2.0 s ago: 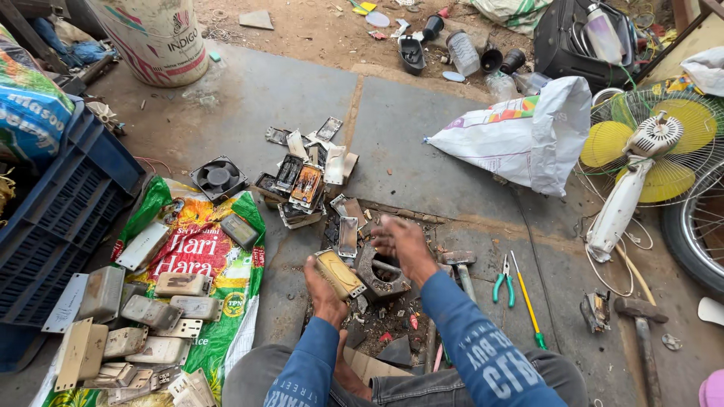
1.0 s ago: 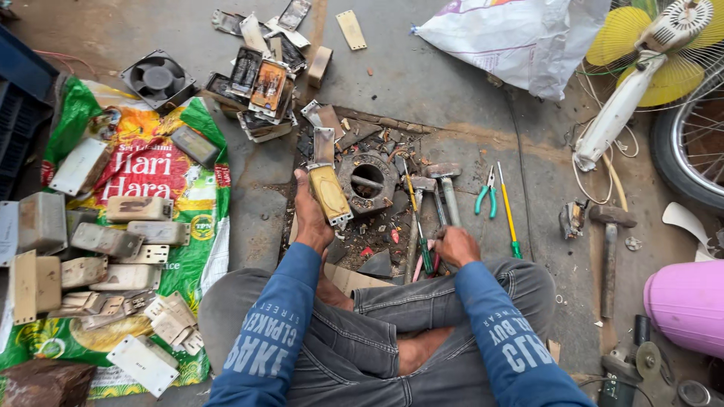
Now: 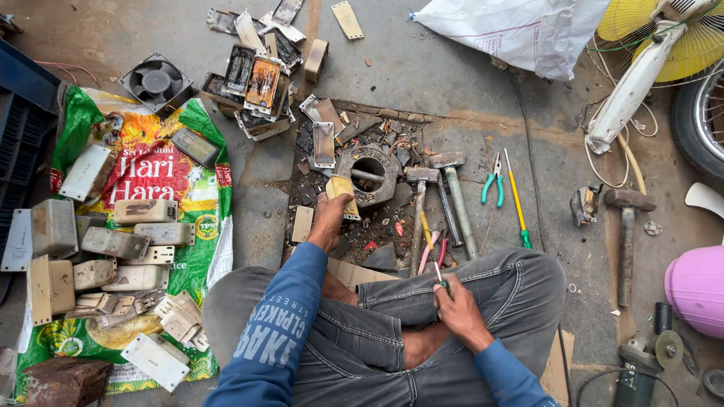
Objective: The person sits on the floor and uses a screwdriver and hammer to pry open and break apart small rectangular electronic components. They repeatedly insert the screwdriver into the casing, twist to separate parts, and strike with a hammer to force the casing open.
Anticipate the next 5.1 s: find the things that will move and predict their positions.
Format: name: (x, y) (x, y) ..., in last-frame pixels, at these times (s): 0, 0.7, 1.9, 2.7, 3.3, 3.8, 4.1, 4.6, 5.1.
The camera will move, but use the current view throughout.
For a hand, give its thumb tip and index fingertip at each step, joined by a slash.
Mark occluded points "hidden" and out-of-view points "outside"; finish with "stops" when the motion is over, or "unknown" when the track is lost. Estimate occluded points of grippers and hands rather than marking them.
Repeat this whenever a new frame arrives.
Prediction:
beige rectangular component with yellow filling: (342, 196) (351, 201) (355, 184) stops
screwdriver with dark green handle and worn yellow shaft: (432, 254) (381, 235) (428, 202) (424, 188) (430, 179) stops
small metal-handled hammer: (419, 213) (419, 213) (419, 213) (419, 213) (430, 209) (424, 213) (389, 208) (397, 207) (398, 205)
left hand: (347, 193)/(338, 191) (328, 182)/(360, 195) (361, 198)/(346, 196) (359, 200)/(360, 215) (352, 199)/(356, 215) (349, 201)/(354, 213) stops
right hand: (433, 285)/(432, 283) (411, 281)/(409, 251) (433, 236)/(437, 220) (405, 223)/(427, 217) (416, 209)/(415, 217) (415, 242)/(416, 241) (387, 230)/(395, 230) (398, 221)/(400, 226) (400, 221)/(401, 221)

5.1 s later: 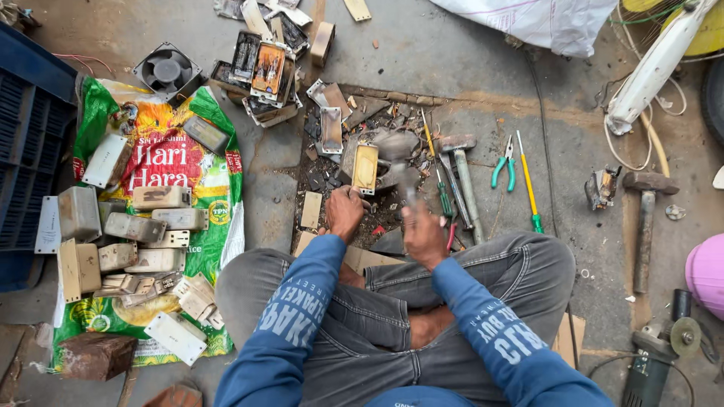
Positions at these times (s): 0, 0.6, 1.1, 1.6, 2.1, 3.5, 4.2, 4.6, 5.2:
beige rectangular component with yellow filling: (364, 167) (364, 167) (364, 167) (346, 180) (348, 187) (359, 168) stops
small metal-handled hammer: (407, 190) (390, 197) (399, 198) (368, 215) (404, 218) (395, 219) (446, 187) (391, 200) (397, 189)
left hand: (356, 187)/(361, 199) (352, 187)/(357, 196) (323, 178)/(328, 188) (328, 183)/(333, 183) (358, 187)/(340, 173) (344, 150)/(335, 151) (336, 142)/(333, 145) (336, 144)/(336, 143) (328, 142)/(344, 147)
right hand: (409, 206)/(411, 206) (396, 205)/(400, 206) (403, 218)/(407, 219) (379, 231)/(393, 236) (412, 234)/(420, 245) (400, 237)/(403, 244) (444, 212)/(428, 217) (395, 208)/(401, 215) (402, 204)/(409, 217)

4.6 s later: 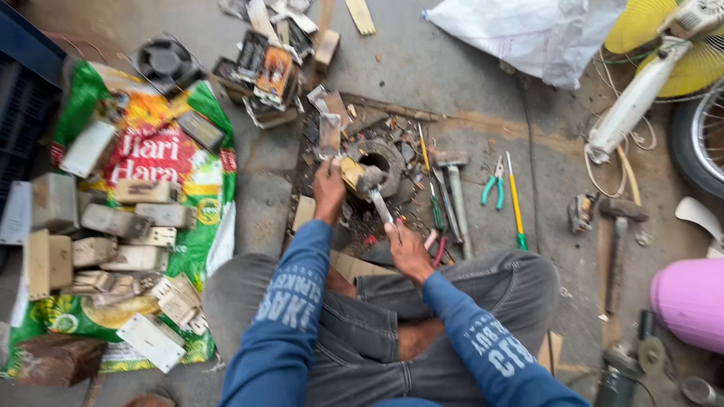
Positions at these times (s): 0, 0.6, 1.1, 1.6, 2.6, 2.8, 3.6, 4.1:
beige rectangular component with yellow filling: (352, 174) (357, 176) (354, 179) (358, 182) (361, 177) (359, 176) (361, 181) (351, 157)
small metal-handled hammer: (384, 210) (390, 200) (388, 209) (390, 189) (409, 201) (433, 220) (429, 237) (417, 247)
left hand: (334, 151)/(333, 150) (326, 149)/(340, 155) (325, 152)/(339, 158) (314, 151)/(337, 156) (362, 163)/(360, 173) (380, 179)/(363, 188) (369, 173)/(354, 184) (355, 176)/(334, 149)
right hand: (387, 218)/(392, 226) (393, 215)/(399, 228) (396, 221)/(398, 236) (393, 207)/(391, 219) (395, 202)/(393, 223) (411, 200)/(408, 218) (422, 199)/(423, 213) (397, 234)/(402, 245)

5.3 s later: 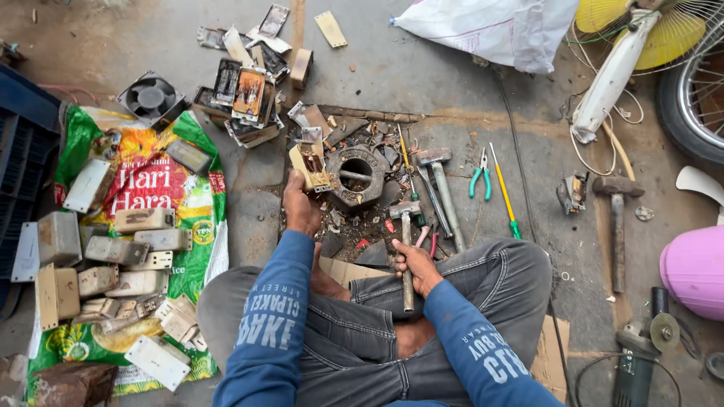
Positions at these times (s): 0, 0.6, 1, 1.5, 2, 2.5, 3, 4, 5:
beige rectangular component with yellow filling: (310, 167) (291, 171) (293, 162) (304, 165) (312, 170) (337, 191) (331, 185) (337, 183) (340, 183)
screwdriver with dark green handle and worn yellow shaft: (411, 179) (411, 179) (411, 179) (411, 179) (411, 179) (411, 179) (411, 179) (411, 179) (403, 166)
dark steel chisel: (436, 202) (436, 202) (436, 202) (436, 202) (436, 202) (434, 195) (435, 199) (427, 182) hidden
left hand: (298, 163)/(303, 155) (271, 169)/(290, 162) (274, 161)/(298, 150) (298, 159)/(308, 155) (322, 179)/(301, 166) (343, 197)/(322, 186) (325, 189)/(314, 176) (332, 190)/(314, 164) (331, 181)/(320, 162)
right hand: (391, 237)/(397, 248) (331, 213)/(344, 175) (316, 228)/(321, 198) (363, 249)/(368, 227) (370, 252)/(374, 233) (431, 201)/(440, 196) (439, 231)/(442, 224) (416, 191)/(419, 186) (408, 180)/(412, 173)

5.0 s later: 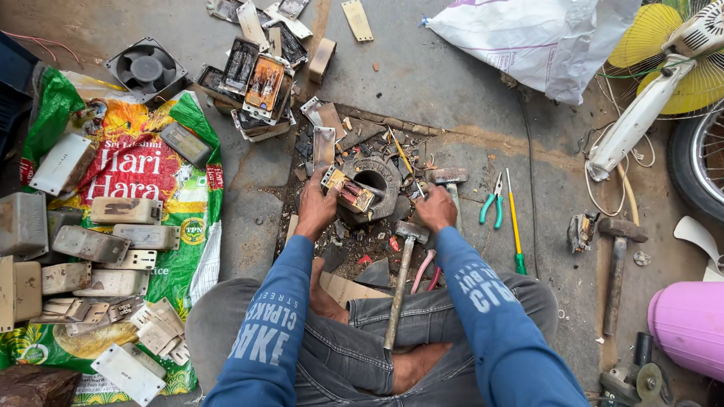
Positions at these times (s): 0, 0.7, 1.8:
screwdriver with dark green handle and worn yellow shaft: (414, 179) (423, 203) (441, 225)
left hand: (338, 186)/(328, 163) (345, 182)/(339, 159) (366, 225)/(343, 160)
right hand: (418, 194)/(422, 186) (422, 200)/(420, 178) (393, 208)/(369, 186)

